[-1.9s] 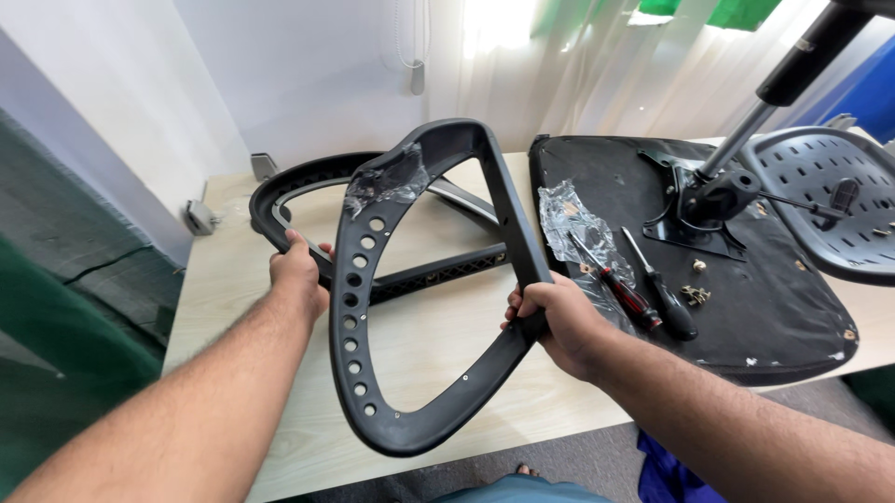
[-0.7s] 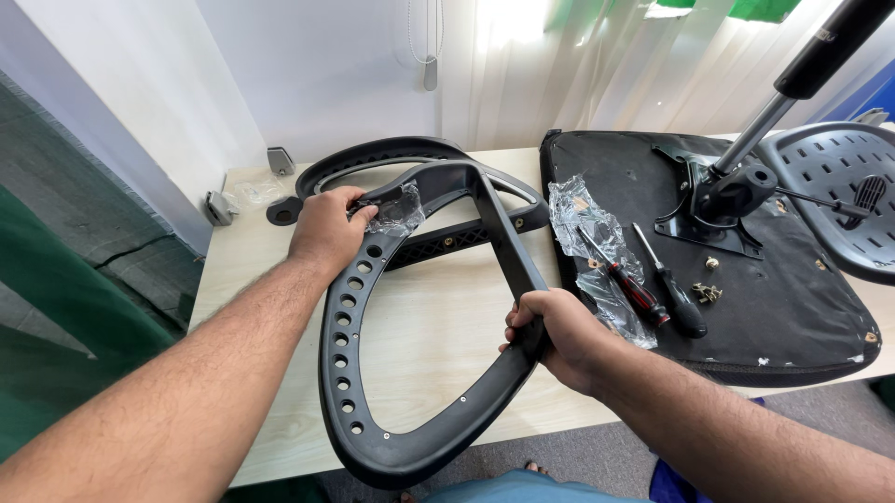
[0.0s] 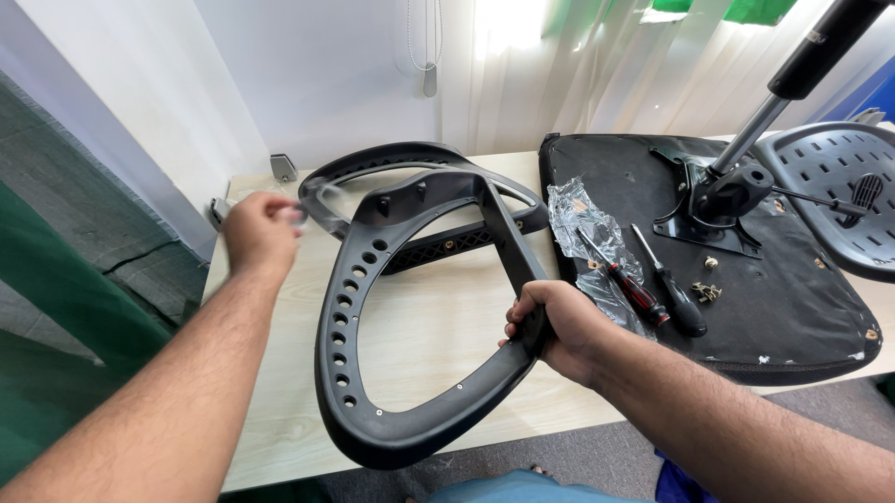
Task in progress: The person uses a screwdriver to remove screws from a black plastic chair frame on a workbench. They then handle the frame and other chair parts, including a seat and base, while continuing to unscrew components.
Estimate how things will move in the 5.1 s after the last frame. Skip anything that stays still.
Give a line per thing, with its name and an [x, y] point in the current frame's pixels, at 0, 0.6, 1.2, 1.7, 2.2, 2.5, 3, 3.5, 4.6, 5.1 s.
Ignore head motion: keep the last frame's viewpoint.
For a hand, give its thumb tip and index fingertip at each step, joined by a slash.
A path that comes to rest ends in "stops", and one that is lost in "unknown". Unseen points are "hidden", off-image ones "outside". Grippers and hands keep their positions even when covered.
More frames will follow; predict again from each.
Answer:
black plastic armrest frame: [427, 314] [420, 261] [411, 252] [407, 279] [391, 312] [389, 347] [406, 335] [419, 333] [409, 334] [411, 331]
small clear plastic wrap piece: [316, 204] hidden hidden hidden [279, 279] stops
red and black screwdriver: [625, 279] [625, 279] [625, 279] [625, 279] [625, 279] [625, 279] [625, 279] [625, 279] [625, 279] [600, 272]
left hand: [286, 216]/[291, 211] [345, 235]/[341, 193] [324, 215]/[319, 193] [325, 236]/[329, 230] [326, 345]/[326, 325] [308, 354]/[320, 329] [336, 321]/[342, 278] [366, 296]/[364, 261] [298, 357]/[252, 339] [303, 362]/[256, 332]
right hand: [517, 308]/[516, 305] [518, 248]/[519, 255] [510, 246]/[503, 252] [492, 291]/[490, 293] [473, 323]/[455, 353] [488, 308]/[488, 319] [495, 340]/[488, 352] [497, 359]/[485, 372] [614, 277]/[626, 269] [616, 289]/[635, 275]

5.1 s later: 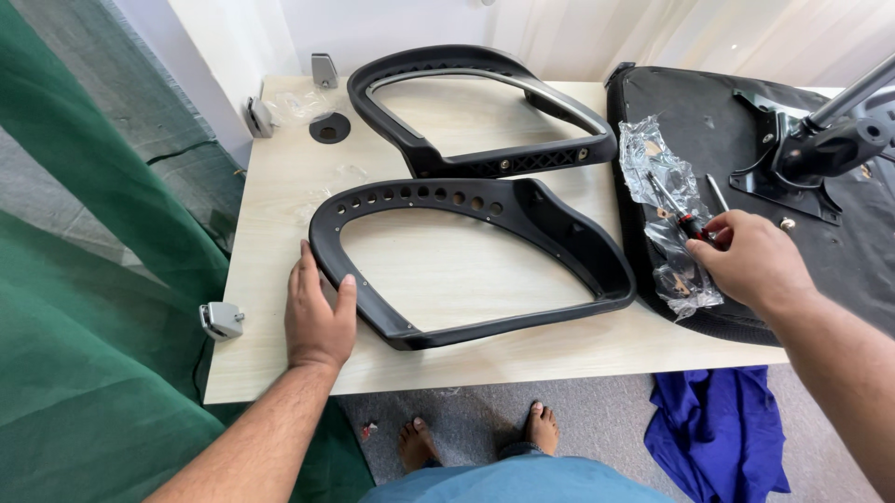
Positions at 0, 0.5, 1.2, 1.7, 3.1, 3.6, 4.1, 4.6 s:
red and black screwdriver: [689, 224] [698, 220] [503, 232] [441, 297] [441, 297] [437, 297] [433, 304] [428, 301]
right hand: [693, 246]/[715, 234] [704, 235]/[722, 232] [527, 219]/[530, 207] [444, 298]/[447, 279] [443, 298]/[447, 280] [437, 303]/[442, 281] [436, 306]/[434, 297] [426, 311]/[440, 286]

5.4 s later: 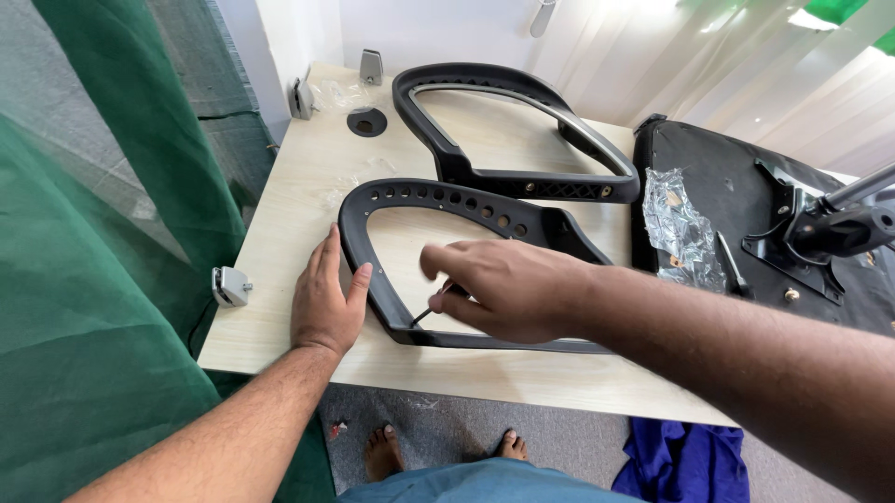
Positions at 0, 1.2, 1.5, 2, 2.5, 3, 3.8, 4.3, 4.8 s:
right hand: [432, 307]/[445, 289] [460, 310]/[449, 298] [447, 292]/[461, 278] [425, 312]/[452, 305] [439, 272]/[476, 285] [436, 290]/[469, 291] [445, 279]/[466, 309] [458, 326]/[482, 307] [439, 295]/[484, 310]

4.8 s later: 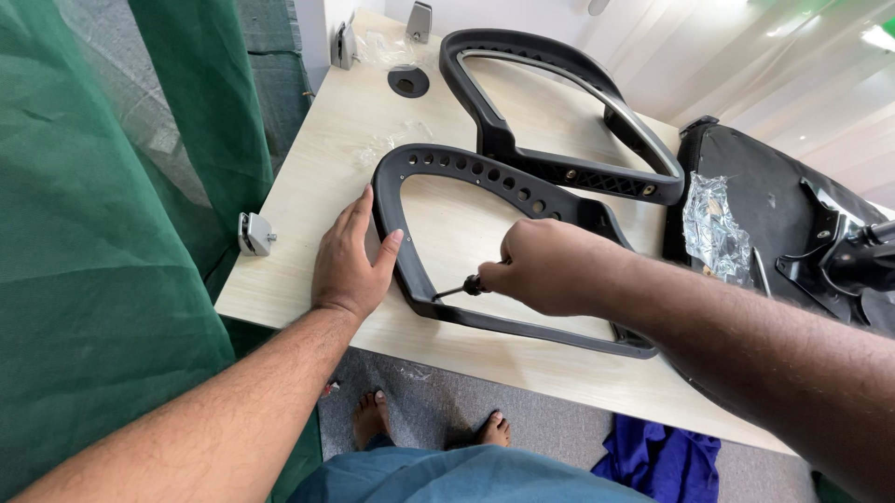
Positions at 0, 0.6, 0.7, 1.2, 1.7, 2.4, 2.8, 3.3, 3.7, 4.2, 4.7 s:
right hand: [481, 274]/[523, 296] [484, 280]/[502, 273] [481, 275]/[492, 265] [483, 286]/[509, 286] [470, 287]/[482, 262] [468, 300]/[487, 284] [479, 265]/[493, 254] [458, 268]/[498, 281] [492, 292]/[473, 282] [450, 272]/[483, 266] [471, 305]/[471, 281]

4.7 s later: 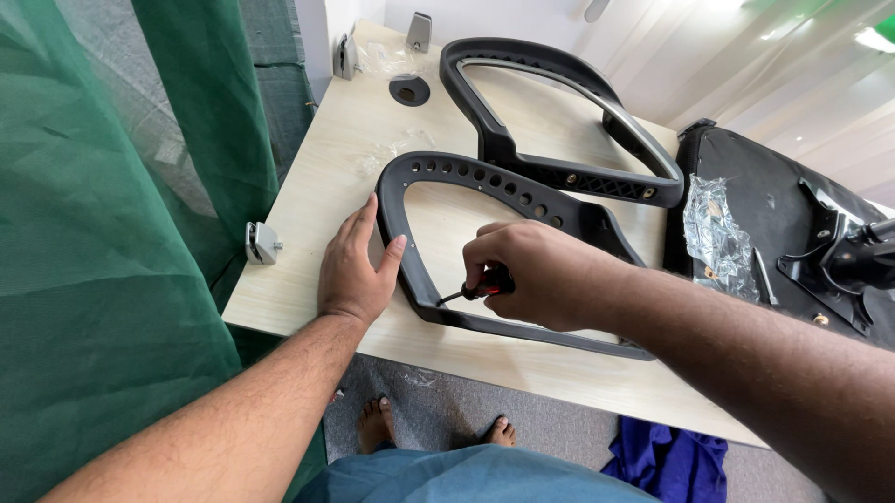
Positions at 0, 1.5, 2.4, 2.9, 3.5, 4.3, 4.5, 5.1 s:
right hand: [475, 311]/[474, 287] [470, 294]/[505, 293] [474, 296]/[481, 276] [470, 296]/[471, 280] [479, 291]/[473, 269] [499, 275]/[515, 287] [478, 292]/[471, 274] [504, 307]/[491, 296]

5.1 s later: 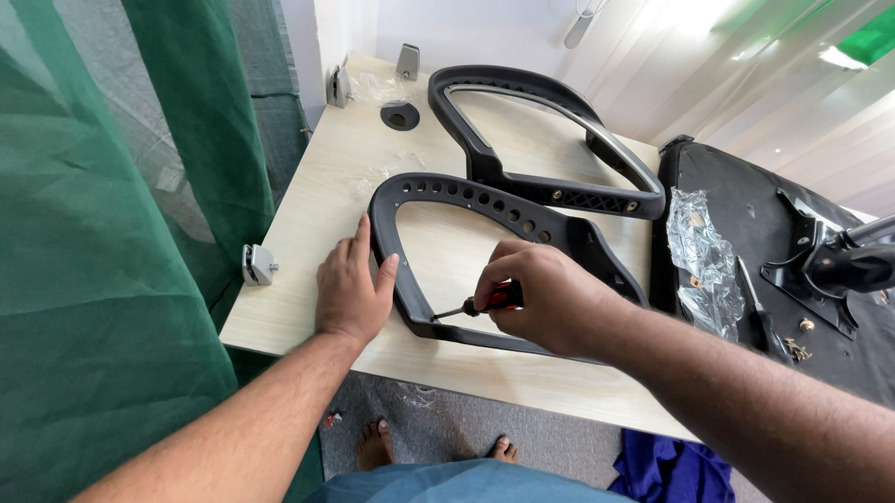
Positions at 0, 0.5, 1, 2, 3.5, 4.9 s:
red and black screwdriver: [478, 303] [484, 305] [484, 311] [480, 302] [488, 288] [489, 289]
left hand: [396, 257]/[361, 217] [396, 240]/[374, 238] [419, 287]/[402, 266] [415, 295]/[399, 268] [390, 266]/[425, 280] [407, 289]/[413, 290]
right hand: [493, 319]/[481, 309] [499, 318]/[487, 308] [483, 308]/[502, 304] [467, 288]/[503, 297] [486, 296]/[490, 280] [486, 262]/[511, 272]

